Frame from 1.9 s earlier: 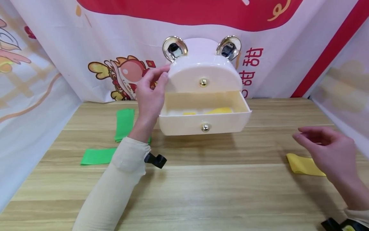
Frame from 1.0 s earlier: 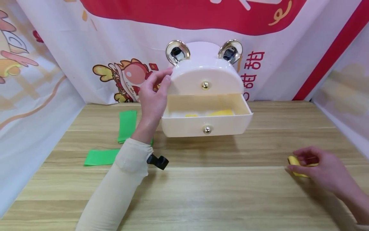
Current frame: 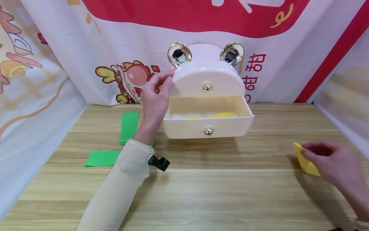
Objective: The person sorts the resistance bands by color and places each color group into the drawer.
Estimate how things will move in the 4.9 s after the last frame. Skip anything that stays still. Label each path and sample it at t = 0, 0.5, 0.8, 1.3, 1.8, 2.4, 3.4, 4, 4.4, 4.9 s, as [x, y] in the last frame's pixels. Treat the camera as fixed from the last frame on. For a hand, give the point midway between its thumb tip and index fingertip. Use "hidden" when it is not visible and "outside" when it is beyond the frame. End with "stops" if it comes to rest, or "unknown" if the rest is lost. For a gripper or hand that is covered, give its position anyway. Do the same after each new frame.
yellow resistance band: [306, 161] [294, 140] [282, 128] [275, 106] [272, 86] [249, 75] [235, 103] [206, 107] [196, 112] [199, 114]
right hand: [297, 149] [304, 124] [298, 108] [290, 80] [291, 52] [267, 38] [241, 85] [207, 103] [197, 107] [202, 107]

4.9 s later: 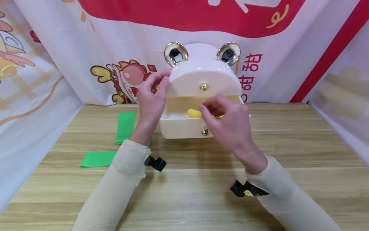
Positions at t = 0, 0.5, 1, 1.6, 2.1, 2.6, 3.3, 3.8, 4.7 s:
yellow resistance band: [195, 114] [192, 114] [185, 115] [195, 112] [195, 112] [195, 112] [195, 112] [195, 112] hidden
white rectangular middle drawer with gold knob: [203, 124] [203, 124] [203, 124] [203, 124] [203, 124] [204, 125] [202, 119] [202, 111] [202, 106]
right hand: [199, 107] [193, 111] [186, 108] [206, 106] [210, 124] [202, 134] [200, 127] [200, 117] [200, 110]

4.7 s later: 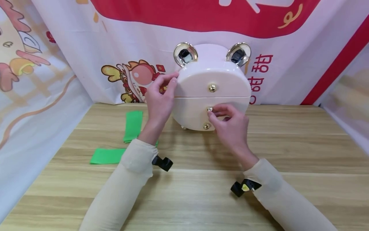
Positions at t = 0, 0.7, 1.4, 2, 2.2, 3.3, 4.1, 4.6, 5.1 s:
left hand: [174, 76] [174, 76] [171, 75] [171, 75] [171, 75] [168, 91] [202, 130] [202, 126] [204, 127]
right hand: [208, 111] [207, 110] [207, 110] [231, 83] [229, 79] [230, 77] stops

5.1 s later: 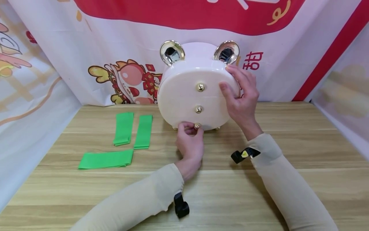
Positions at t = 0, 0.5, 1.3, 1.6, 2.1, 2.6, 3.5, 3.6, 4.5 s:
white curved bottom drawer with gold knob: [197, 123] [197, 123] [197, 124] [197, 123] [198, 126] [198, 131] [199, 138] stops
left hand: [196, 126] [196, 126] [196, 125] [196, 126] [197, 129] [198, 137] [199, 147] [198, 147] [138, 134]

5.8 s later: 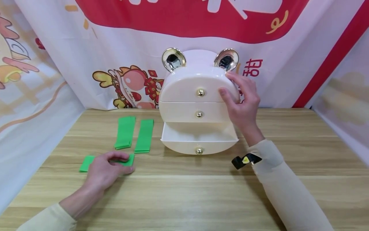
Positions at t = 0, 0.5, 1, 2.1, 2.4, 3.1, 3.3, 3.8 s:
green resistance band: [120, 160] [126, 160] [119, 159] [151, 127] [171, 122] [216, 114] [221, 114] [226, 119]
left hand: [130, 163] [126, 162] [121, 151] [135, 109] [155, 103] [206, 97] [213, 98] [219, 106]

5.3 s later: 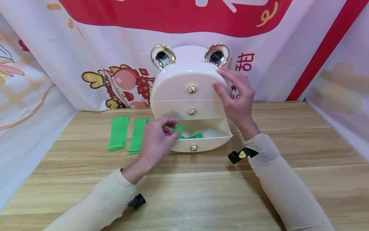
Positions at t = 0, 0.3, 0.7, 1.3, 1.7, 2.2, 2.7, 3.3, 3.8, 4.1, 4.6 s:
green resistance band: [137, 135] [137, 135] [137, 135] [137, 135] [137, 135] [138, 135] [139, 134] [137, 126] [135, 118] [138, 111] [164, 113]
left hand: [176, 128] [167, 126] [152, 121] [135, 139] [136, 148] [137, 150] [137, 145] [131, 116] [125, 100] [131, 91] [162, 91]

